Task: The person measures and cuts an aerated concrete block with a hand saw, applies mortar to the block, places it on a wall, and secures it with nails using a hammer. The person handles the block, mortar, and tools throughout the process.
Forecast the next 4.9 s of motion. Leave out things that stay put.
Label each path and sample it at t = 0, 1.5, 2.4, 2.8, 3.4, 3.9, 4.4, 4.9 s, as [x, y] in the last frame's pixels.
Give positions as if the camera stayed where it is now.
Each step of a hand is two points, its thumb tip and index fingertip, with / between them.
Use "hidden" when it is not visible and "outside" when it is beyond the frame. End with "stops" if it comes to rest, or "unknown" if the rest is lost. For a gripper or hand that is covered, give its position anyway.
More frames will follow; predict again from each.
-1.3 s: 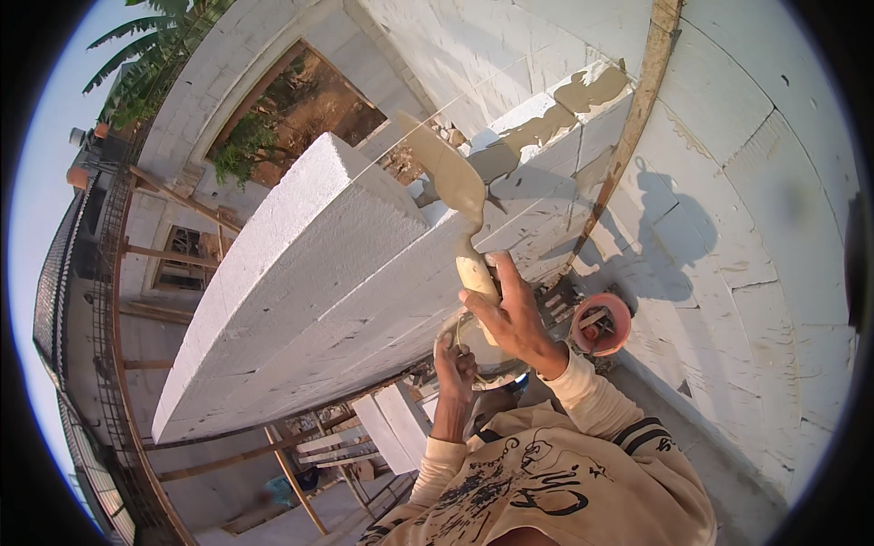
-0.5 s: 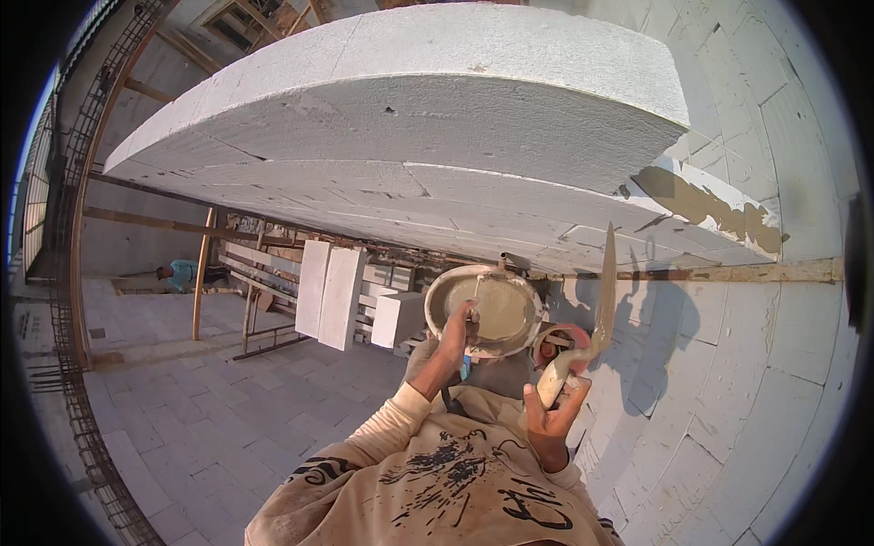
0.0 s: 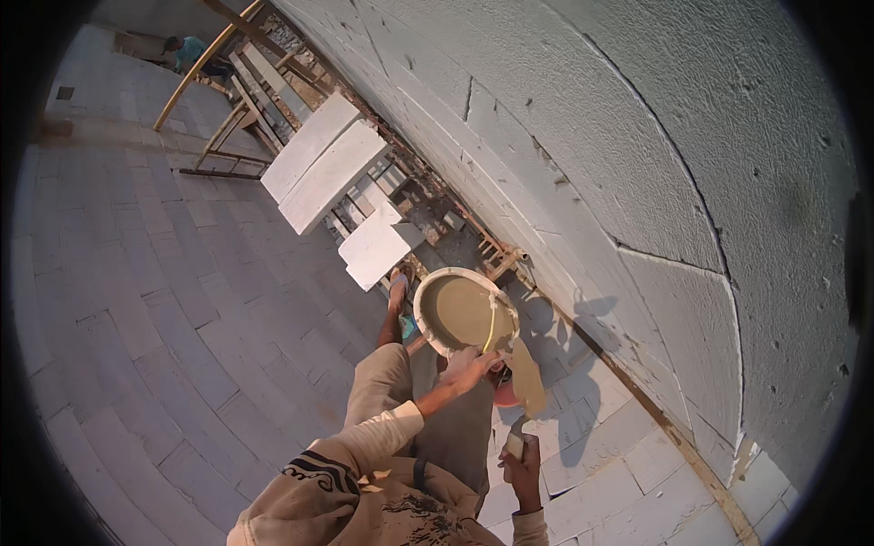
trowel with wooden handle: [527, 399] [476, 288] [443, 235] [442, 256] [461, 327] [337, 245] [312, 147] [322, 158]
white mortar bucket with yellow handle: [464, 314] [406, 324] [405, 318] [404, 317] [405, 317] [290, 255] [295, 155] [307, 166]
left hand: [496, 360]/[488, 356] [413, 358]/[421, 353] [408, 353]/[410, 364] [406, 351]/[410, 359] [403, 356]/[414, 360] [203, 320]/[251, 307] [255, 142]/[274, 151] [270, 154]/[281, 163]
right hand: [503, 452]/[517, 440] [466, 294]/[461, 278] [448, 250]/[433, 234] [449, 277]/[442, 259] [468, 342]/[477, 329] [535, 352]/[533, 354] [526, 430]/[526, 430] [523, 444]/[523, 449]

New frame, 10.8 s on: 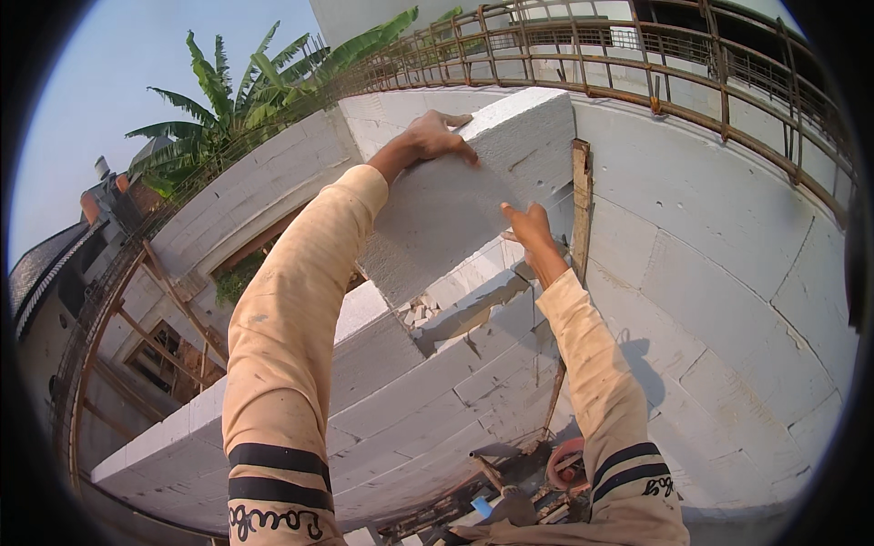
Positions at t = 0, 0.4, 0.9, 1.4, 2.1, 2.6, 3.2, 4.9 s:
white aerated concrete block: [462, 195] [478, 222] [486, 253] [488, 262] [479, 266] stops
left hand: [471, 163]/[468, 124] [478, 194]/[485, 150] [491, 238]/[491, 195] [504, 257]/[497, 212] [402, 330]/[394, 270] [403, 326]/[396, 272] [401, 328]/[396, 273] [415, 328]/[404, 274]
right hand: [504, 201]/[532, 199] [567, 244]/[574, 233] [577, 323]/[579, 320] [592, 342]/[594, 340] [547, 337]/[555, 315] [499, 279]/[483, 231] [500, 281]/[487, 236] [475, 213]/[497, 218]

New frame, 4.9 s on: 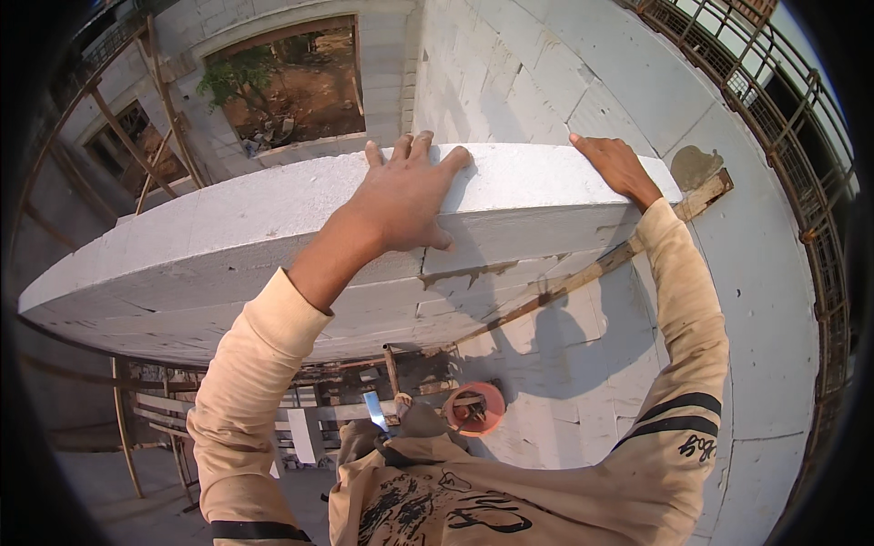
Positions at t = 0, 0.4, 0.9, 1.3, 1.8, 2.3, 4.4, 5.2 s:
left hand: [437, 237]/[461, 156] [435, 230]/[458, 153] [429, 231]/[455, 152] [424, 224]/[450, 149] [428, 234]/[456, 151] [527, 251]/[560, 185] [441, 348]/[441, 327] [438, 346]/[438, 326]
right hand: [577, 137]/[585, 155] [591, 105]/[597, 106] [600, 118]/[601, 112] [515, 112]/[525, 82] [490, 136]/[491, 124] [561, 89]/[537, 91] [475, 391]/[476, 392] [462, 413]/[461, 413]

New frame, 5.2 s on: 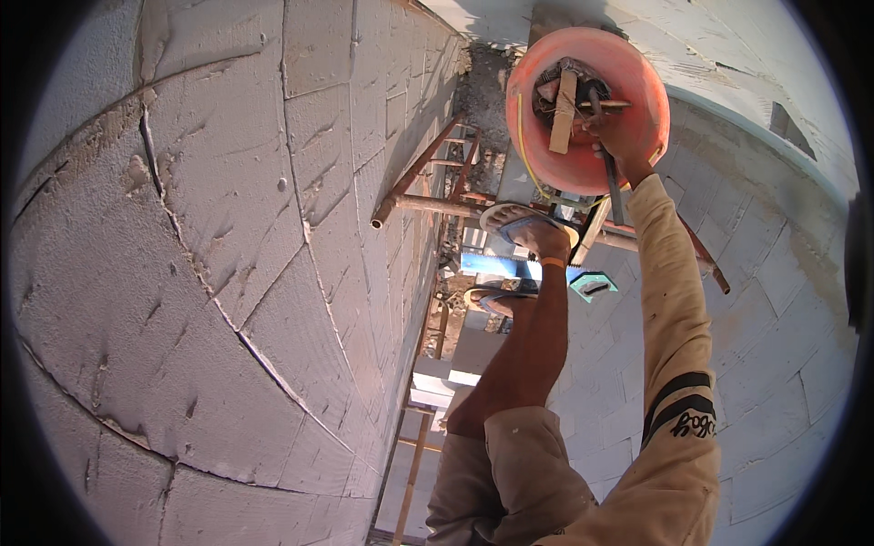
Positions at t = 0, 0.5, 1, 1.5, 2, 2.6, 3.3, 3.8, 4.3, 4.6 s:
metal claw hammer: [606, 153] [621, 107] [695, 153] hidden hidden hidden hidden hidden hidden hidden
long steel nail: hidden [596, 127] [735, 311] hidden hidden hidden hidden hidden hidden hidden
right hand: [589, 131]/[586, 128] [611, 147]/[609, 138] [665, 223]/[673, 206] unknown

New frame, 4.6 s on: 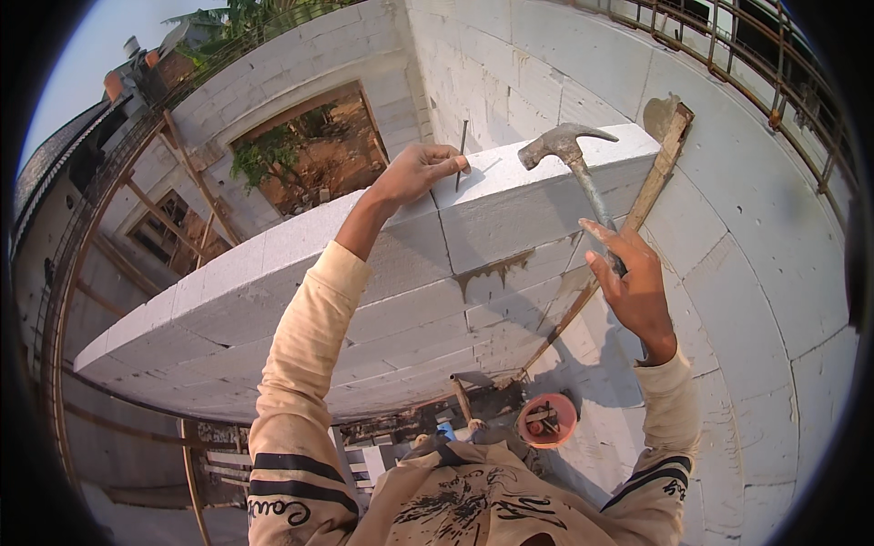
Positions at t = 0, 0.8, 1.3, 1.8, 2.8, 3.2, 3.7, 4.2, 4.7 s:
metal claw hammer: [590, 194] [591, 183] [587, 135] [581, 145] [630, 129] [653, 125] [556, 175] [593, 162] [649, 127]
left hand: [468, 159]/[465, 173] [469, 161]/[464, 169] [476, 166]/[469, 169] [478, 172]/[469, 167] [452, 232]/[460, 159] stops
right hand: [594, 258]/[591, 221] [601, 222]/[602, 198] [601, 170]/[601, 144] [598, 178]/[602, 147] [630, 161]/[633, 136] [637, 160]/[639, 132] [594, 179]/[593, 146] [605, 183]/[604, 154] [633, 153]/[640, 125]

